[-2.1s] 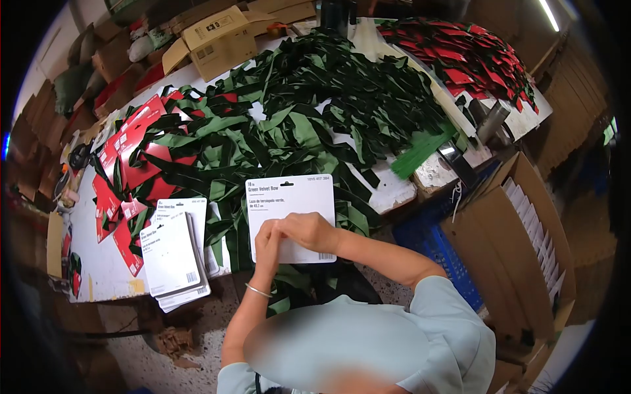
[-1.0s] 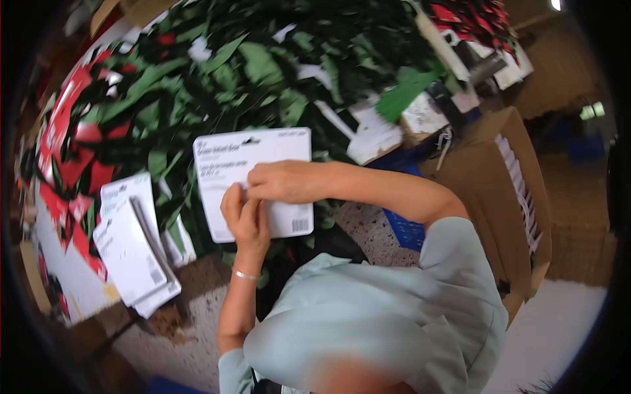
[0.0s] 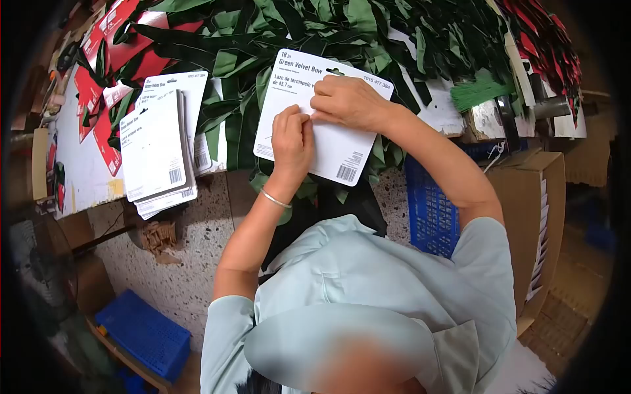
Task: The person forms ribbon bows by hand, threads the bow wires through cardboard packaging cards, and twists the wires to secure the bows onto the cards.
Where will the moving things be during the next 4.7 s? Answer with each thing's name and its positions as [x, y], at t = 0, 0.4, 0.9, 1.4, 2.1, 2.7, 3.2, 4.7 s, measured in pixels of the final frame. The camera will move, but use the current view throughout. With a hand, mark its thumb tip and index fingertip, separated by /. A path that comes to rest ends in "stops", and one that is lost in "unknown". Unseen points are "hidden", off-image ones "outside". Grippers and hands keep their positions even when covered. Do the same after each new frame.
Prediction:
red and white packaging card with green velvet bow: [322, 116] [320, 118] [291, 118] [180, 91] [145, 125] [169, 97] [179, 89] [239, 63]
left hand: [308, 120]/[305, 116] [317, 147]/[303, 121] [256, 150]/[251, 131] [193, 132]/[205, 106] [148, 163]/[153, 143] [169, 141]/[179, 115] [179, 138]/[193, 112] [233, 98]/[247, 105]
right hand: [316, 112]/[324, 105] [308, 110]/[324, 111] [370, 76]/[379, 57] [272, 161]/[276, 139] [263, 200]/[237, 190] [312, 174]/[305, 152] [317, 173]/[310, 155] [324, 158]/[317, 149]

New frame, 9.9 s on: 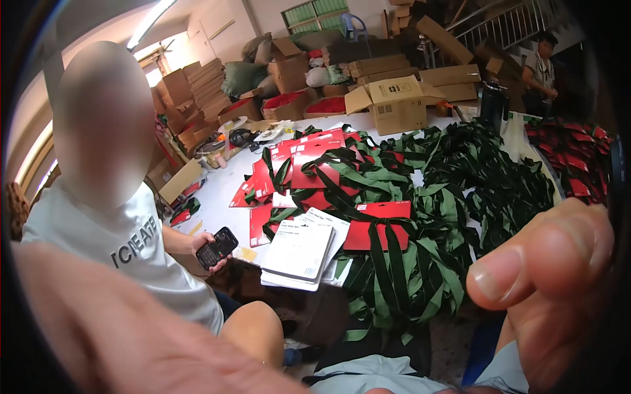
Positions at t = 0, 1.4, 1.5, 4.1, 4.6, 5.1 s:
left hand: [207, 384]/outside [371, 352]/[401, 350] [392, 355]/[414, 353] unknown

